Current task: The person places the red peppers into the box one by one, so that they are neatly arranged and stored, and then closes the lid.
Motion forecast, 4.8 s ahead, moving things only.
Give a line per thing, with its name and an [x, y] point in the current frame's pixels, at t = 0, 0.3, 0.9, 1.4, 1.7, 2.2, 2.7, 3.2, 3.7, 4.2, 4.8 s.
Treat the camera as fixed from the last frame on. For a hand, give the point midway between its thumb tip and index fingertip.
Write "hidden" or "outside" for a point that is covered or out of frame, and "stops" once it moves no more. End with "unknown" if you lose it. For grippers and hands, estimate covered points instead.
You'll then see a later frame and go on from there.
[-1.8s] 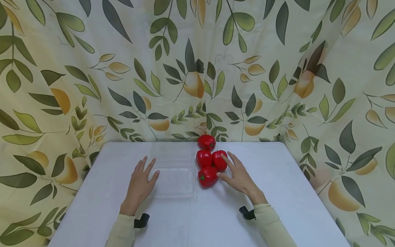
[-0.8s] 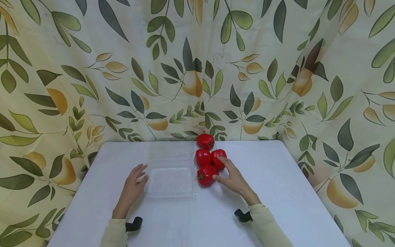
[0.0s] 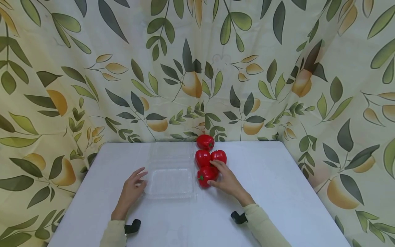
red bell pepper: [207, 177] [207, 177] [208, 177] [213, 171] [211, 169] [204, 166] [195, 166] [186, 168] [175, 172] [166, 171] [162, 171]
right hand: [216, 172] [214, 174] [213, 176] [218, 169] [218, 167] [209, 165] [200, 165] [191, 166] [181, 169] [173, 168] [169, 168]

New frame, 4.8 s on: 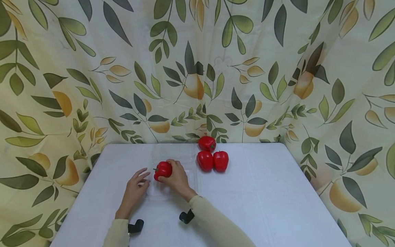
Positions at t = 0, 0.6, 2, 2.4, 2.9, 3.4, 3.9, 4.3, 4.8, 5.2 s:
right hand: [170, 169] [168, 170] [169, 160] [169, 162] [176, 160] unknown

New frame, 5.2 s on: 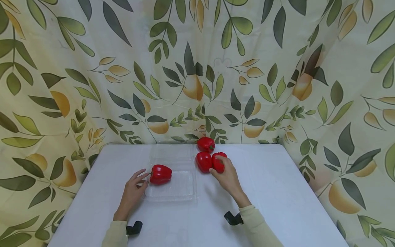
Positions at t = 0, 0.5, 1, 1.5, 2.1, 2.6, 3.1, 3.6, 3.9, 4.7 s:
right hand: [220, 164] [224, 162] [227, 160] [228, 157] [229, 157] [228, 158] [228, 158] [230, 156] [231, 155] [230, 153]

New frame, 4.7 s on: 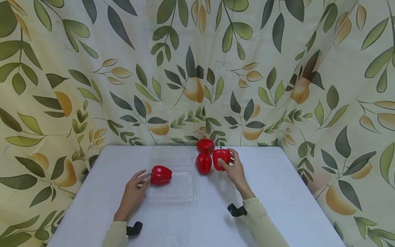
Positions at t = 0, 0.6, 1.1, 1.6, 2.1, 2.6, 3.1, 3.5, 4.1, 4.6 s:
red bell pepper: [222, 160] [220, 160] [217, 161] [213, 164] [209, 165] [204, 167] [198, 169] [192, 170] [187, 173] [184, 173]
right hand: [230, 154] [228, 154] [225, 155] [221, 159] [217, 161] [212, 162] [204, 164] [199, 165] [193, 171] [190, 172]

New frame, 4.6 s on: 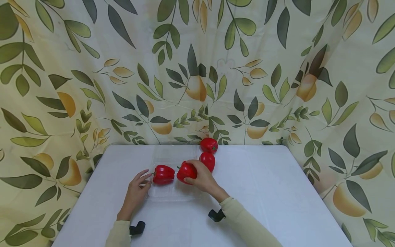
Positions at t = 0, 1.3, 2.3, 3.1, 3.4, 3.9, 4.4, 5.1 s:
right hand: [193, 172] [189, 173] [188, 173] [192, 172] [193, 169] [199, 164] [208, 162] [221, 158]

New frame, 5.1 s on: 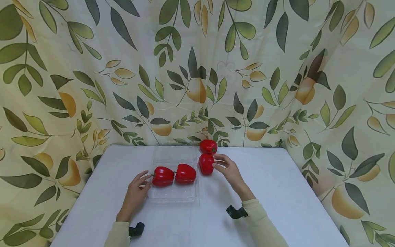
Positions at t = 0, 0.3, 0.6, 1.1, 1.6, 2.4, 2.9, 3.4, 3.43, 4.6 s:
red bell pepper: [206, 164] [206, 164] [206, 164] [206, 164] [207, 164] [207, 165] [208, 166] [210, 168] [210, 168] [216, 169]

